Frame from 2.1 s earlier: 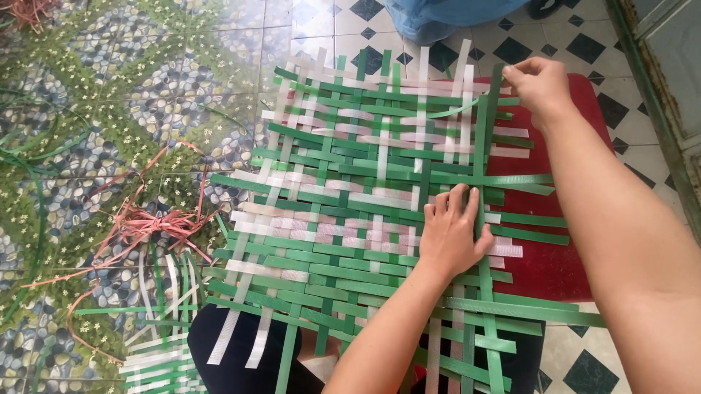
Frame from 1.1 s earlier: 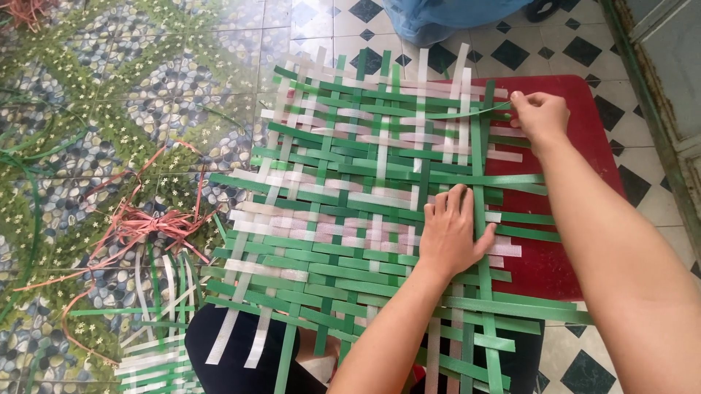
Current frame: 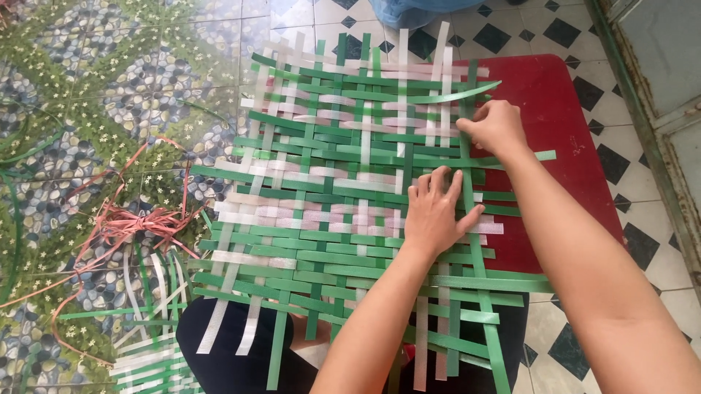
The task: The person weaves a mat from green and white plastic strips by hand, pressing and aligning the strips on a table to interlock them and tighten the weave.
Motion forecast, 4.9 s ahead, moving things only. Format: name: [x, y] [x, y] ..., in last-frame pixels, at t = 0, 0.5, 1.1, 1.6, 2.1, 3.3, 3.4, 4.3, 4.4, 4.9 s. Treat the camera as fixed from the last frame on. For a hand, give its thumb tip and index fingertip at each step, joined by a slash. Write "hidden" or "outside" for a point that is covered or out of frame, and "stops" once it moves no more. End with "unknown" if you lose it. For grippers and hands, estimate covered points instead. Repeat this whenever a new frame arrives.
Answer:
long green plastic strip: [474, 239] [475, 242] [475, 239] [474, 239] [473, 236] [473, 234] [473, 236] [466, 226] stops
left hand: [481, 209]/[459, 176] [478, 210]/[460, 177] [479, 210]/[460, 178] [478, 207]/[459, 177] [479, 207]/[460, 177] [477, 206]/[460, 178] [476, 206]/[461, 179] [482, 209]/[459, 181] [477, 206]/[461, 181] [465, 209]/[463, 182]
right hand: [462, 127]/[476, 121] [470, 124]/[479, 119] [480, 120]/[483, 124] [457, 115]/[472, 114] [462, 118]/[475, 115] [522, 105]/[519, 91] [511, 107]/[507, 99] [468, 136]/[474, 142] [468, 128]/[473, 135] [446, 131]/[455, 138]

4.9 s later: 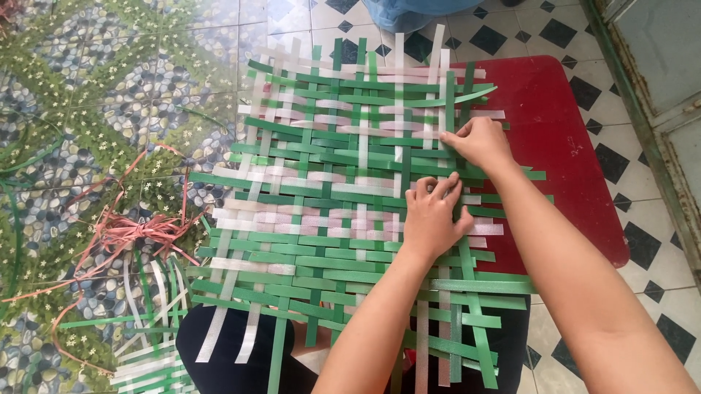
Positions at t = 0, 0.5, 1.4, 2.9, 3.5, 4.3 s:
long green plastic strip: [462, 230] [463, 232] [469, 238] [475, 227] stops
right hand: [443, 135]/[452, 142] [450, 133]/[463, 135] [497, 380]/outside [473, 373]/[466, 388] [467, 374]/outside [479, 194]/[478, 189]

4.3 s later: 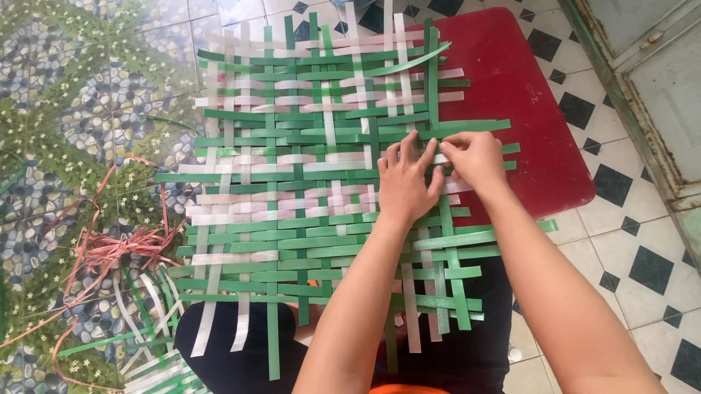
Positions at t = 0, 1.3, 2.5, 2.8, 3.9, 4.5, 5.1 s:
green and white woven mat: [326, 177] [328, 178] [338, 170] [353, 165] [355, 146] [366, 150] [365, 151]
long green plastic strip: [440, 177] [449, 180] [457, 197] [457, 197] [457, 197] [406, 260] [407, 263]
left hand: [439, 173]/[435, 144] [433, 166]/[426, 133] [357, 233]/[343, 177] [342, 233]/[344, 173] [378, 208]/[355, 147] [454, 243]/[448, 197] [449, 248]/[461, 226]
right hand: [444, 148]/[444, 144] [473, 133]/[469, 141] [479, 284]/[504, 260] [495, 283]/[509, 259] [495, 228]/[490, 201] [478, 250]/[476, 225] [500, 246]/[499, 241]

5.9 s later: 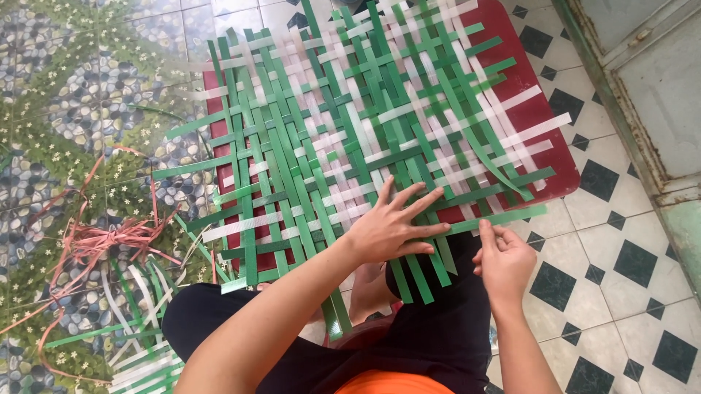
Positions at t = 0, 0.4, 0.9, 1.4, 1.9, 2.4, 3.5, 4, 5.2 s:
long green plastic strip: [386, 245] [396, 243] [401, 242] [392, 242] [384, 237] [381, 237] [376, 239] [377, 245] [383, 242]
left hand: [435, 252]/[448, 228] [433, 252]/[450, 231] [433, 253]/[453, 234] [433, 254]/[449, 231] [436, 238]/[443, 216] [449, 251]/[444, 210] [460, 224]/[477, 206] [460, 225]/[482, 211] [460, 238]/[485, 222]
right hand: [483, 221]/[478, 233] [490, 232]/[488, 238] [495, 242]/[494, 244] [493, 232]/[480, 235] [512, 229]/[493, 230] [519, 227]/[521, 218] [512, 226]/[516, 220] [509, 228]/[513, 223] [525, 224]/[520, 221]

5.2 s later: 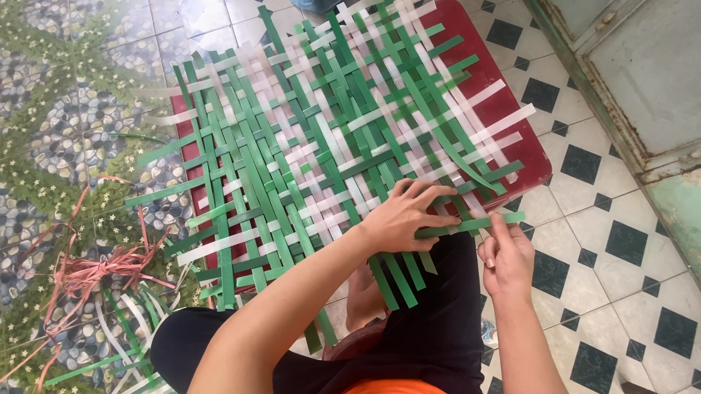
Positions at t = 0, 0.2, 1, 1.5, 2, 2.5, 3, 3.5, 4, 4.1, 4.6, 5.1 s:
long green plastic strip: [361, 250] [361, 250] [367, 250] [368, 249] [364, 250] [362, 251] [354, 253] [353, 254] [354, 252] [359, 251] [373, 246] [375, 255]
left hand: [435, 239]/[457, 221] [436, 238]/[457, 222] [436, 239]/[459, 222] [438, 242]/[461, 224] [435, 241]/[459, 224] [434, 238]/[455, 220] [438, 235]/[454, 197] [435, 233]/[449, 203] [432, 230]/[447, 205] [433, 231]/[448, 204] [427, 227]/[446, 207] [417, 169]/[439, 154]
right hand: [499, 218]/[494, 216] [497, 217]/[496, 217] [490, 210]/[494, 196] [487, 207]/[501, 190] [487, 209]/[511, 191] [481, 212]/[509, 190] [478, 210]/[470, 216] [483, 199]/[487, 205] [497, 192]/[506, 191] [505, 188]/[513, 187] [509, 178]/[518, 176] [509, 181]/[514, 179]

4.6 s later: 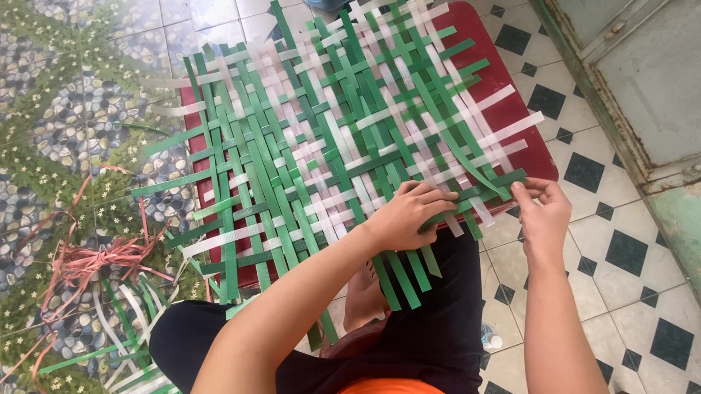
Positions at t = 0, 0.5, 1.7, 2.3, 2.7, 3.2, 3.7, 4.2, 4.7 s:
green and white woven mat: [332, 141] [329, 148] [324, 156] [317, 156] [321, 155] stops
long green plastic strip: [378, 245] [379, 254] [382, 246] [375, 243] [377, 235] [376, 227] [377, 230] [371, 229] [371, 228]
left hand: [433, 228]/[453, 209] [427, 170]/[450, 155] [295, 295]/[299, 252] [300, 277]/[307, 240] [310, 270]/[328, 244] [309, 259]/[324, 232] [306, 265]/[324, 234] [317, 263]/[327, 234] [323, 254]/[323, 231]
right hand: [517, 183]/[526, 181] [516, 186]/[521, 184] [426, 251]/[417, 236] [422, 247]/[414, 228] [406, 266]/[399, 230] [404, 265]/[405, 208] [403, 264]/[405, 214] [401, 262]/[392, 207] [402, 258]/[393, 203]

